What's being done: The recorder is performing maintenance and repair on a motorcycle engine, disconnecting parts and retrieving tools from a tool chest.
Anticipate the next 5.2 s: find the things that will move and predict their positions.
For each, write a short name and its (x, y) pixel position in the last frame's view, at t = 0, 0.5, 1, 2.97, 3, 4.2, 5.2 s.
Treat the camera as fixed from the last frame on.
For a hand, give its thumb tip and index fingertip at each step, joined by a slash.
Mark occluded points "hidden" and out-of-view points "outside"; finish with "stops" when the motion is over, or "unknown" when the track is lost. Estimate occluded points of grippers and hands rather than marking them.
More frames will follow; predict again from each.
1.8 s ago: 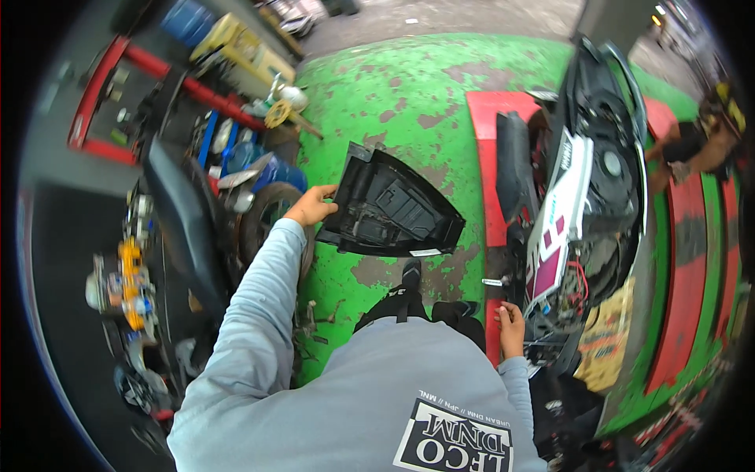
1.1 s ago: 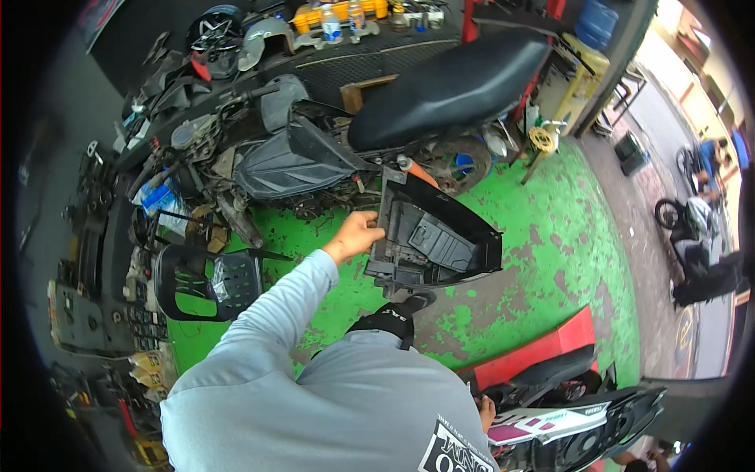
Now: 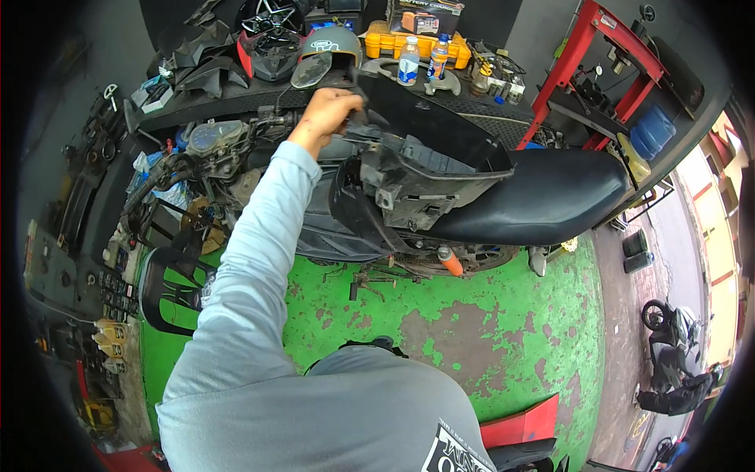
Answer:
black plastic under-seat storage box: (425, 156) (410, 164) (412, 165) hidden hidden hidden hidden
left hand: (360, 103)/(361, 109) (329, 124)/(333, 127) (332, 111)/(323, 108) (525, 449)/(531, 455) (527, 449)/(532, 455) outside outside
right hand: (474, 401)/(470, 405) (461, 412)/(459, 417) (441, 421)/(441, 427) outside outside outside outside

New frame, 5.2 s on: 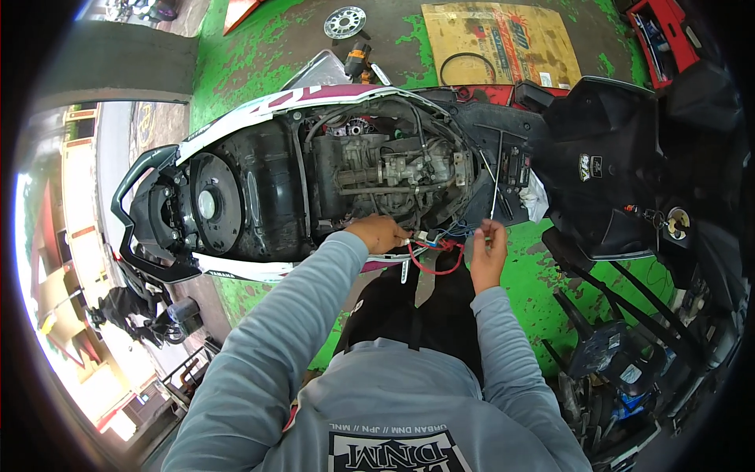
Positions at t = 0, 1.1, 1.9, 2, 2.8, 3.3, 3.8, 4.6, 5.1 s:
left hand: (403, 245)/(406, 234) (412, 263)/(406, 237) (418, 264)/(411, 237) (418, 264)/(411, 236) (420, 263)/(411, 236) (421, 263)/(409, 234) (420, 250)/(405, 232) (408, 223)/(401, 200) (409, 190)/(410, 171)
right hand: (473, 236)/(482, 224) (415, 205)/(425, 208) (418, 201)/(431, 207) (422, 202)/(433, 207) (433, 208)/(436, 210) (428, 212)/(433, 211) (418, 220)/(422, 206) (439, 220)/(443, 210) (424, 179)/(439, 178)

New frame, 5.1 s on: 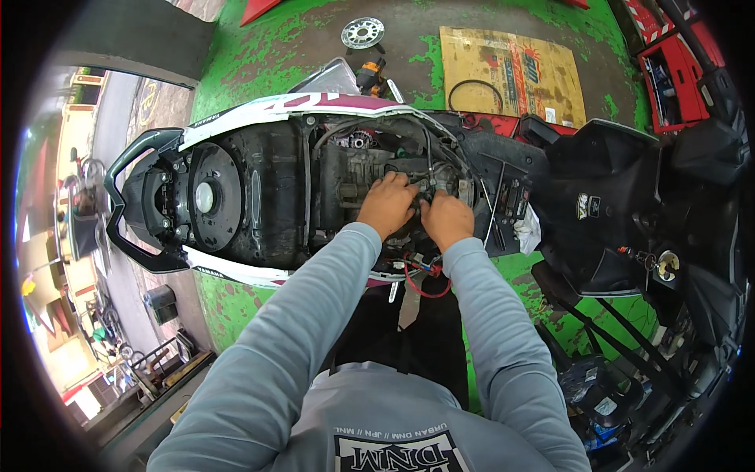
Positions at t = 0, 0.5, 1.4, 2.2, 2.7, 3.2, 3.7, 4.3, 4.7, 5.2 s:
metal T-handle socket wrench: (495, 205) (495, 205) (495, 205) (495, 205) (507, 208) (509, 199) (527, 225) (495, 211) stops
left hand: (409, 211)/(413, 192) (416, 201)/(422, 194) (421, 202)/(423, 195) (411, 236)/(416, 219) (438, 248)/(435, 241) (438, 238)/(432, 227) (436, 246)/(431, 216) (443, 251)/(434, 216) stops
right hand: (425, 202)/(440, 203) (425, 203)/(436, 208) (427, 200)/(436, 210) (432, 232)/(442, 231) (481, 238)/(483, 247) (494, 240)/(490, 246) (569, 201)/(535, 214) (542, 203)/(527, 227) (535, 200)/(528, 224) (540, 213)/(533, 229)

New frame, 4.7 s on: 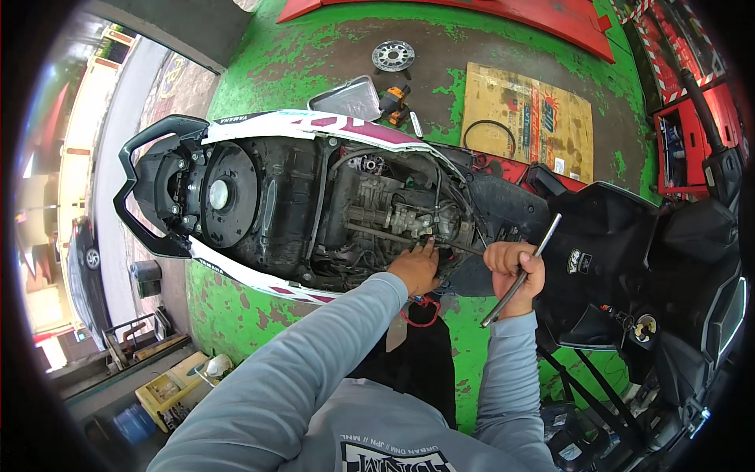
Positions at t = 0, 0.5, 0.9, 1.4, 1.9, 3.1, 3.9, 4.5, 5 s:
metal T-handle socket wrench: (488, 255) (493, 258) (485, 259) (498, 259) (500, 272) (484, 259) (453, 239) (464, 235) (471, 227)
left hand: (437, 284)/(433, 251) (436, 283)/(432, 250) (433, 278)/(429, 250) (506, 255)/(537, 235) (508, 272)/(513, 244) (453, 241)/(459, 232) (468, 252)/(481, 234) (458, 249)/(463, 234) (466, 242)/(477, 232)
right hand: (530, 255)/(519, 274) (532, 267)/(524, 279) (503, 267)/(501, 256) (504, 260)/(525, 269) (497, 265)/(517, 274) (513, 236)/(564, 228) (441, 240)/(488, 232) (451, 241)/(502, 227) (445, 235)/(484, 208)

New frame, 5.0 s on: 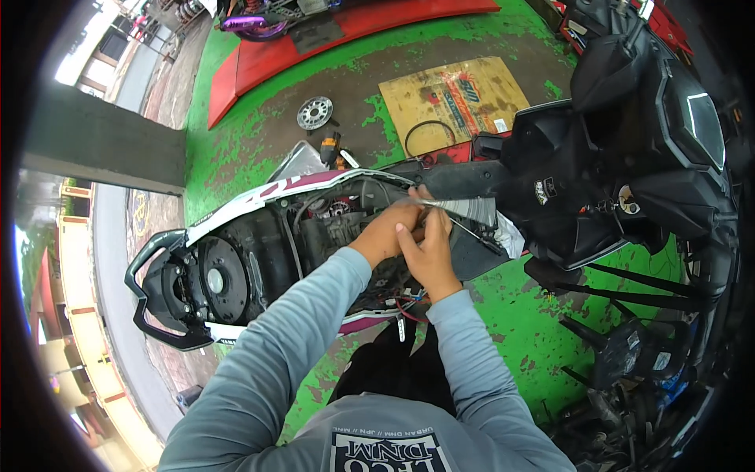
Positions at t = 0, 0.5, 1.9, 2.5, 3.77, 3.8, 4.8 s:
metal T-handle socket wrench: (422, 215) (434, 217) (428, 229) (437, 253) (453, 260) (457, 260) (481, 253)
left hand: (426, 229)/(431, 216) (438, 228)/(443, 213) (443, 226)/(441, 218) (459, 259)/(461, 250) (479, 276)/(485, 258) (481, 278)/(488, 259) (482, 285)/(497, 267)
right hand: (400, 231)/(421, 193) (418, 217)/(444, 186) (403, 257)/(413, 242) (417, 253)/(427, 244) (426, 266)/(432, 259) (431, 269)/(436, 260) (501, 288)/(488, 294)

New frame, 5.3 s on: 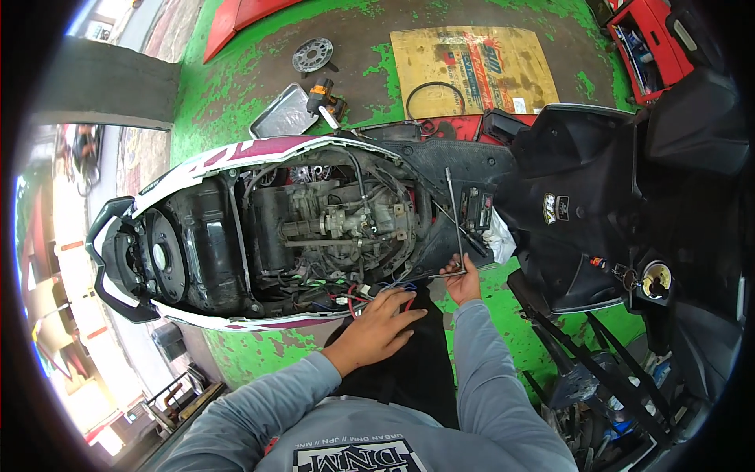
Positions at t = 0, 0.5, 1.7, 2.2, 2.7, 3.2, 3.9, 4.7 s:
metal T-handle socket wrench: (457, 227) (468, 215) (458, 211) stops
fuel injector with black hose: (368, 225) (368, 225) (368, 225) (368, 225) (368, 225) (385, 211) stops
left hand: (410, 334)/(424, 312) (408, 340)/(425, 319) (391, 333)/(405, 311) (357, 248)/(353, 234) (365, 244)/(367, 240) (372, 217)/(382, 212) (377, 219)/(377, 218) (375, 213)/(394, 201)
right hand: (468, 253)/(457, 257) (465, 260)/(462, 263) (455, 255)/(463, 251) (447, 259)/(451, 255) (367, 246)/(384, 231) (376, 230)/(389, 233) (381, 233)/(385, 233) (377, 247)/(392, 238)

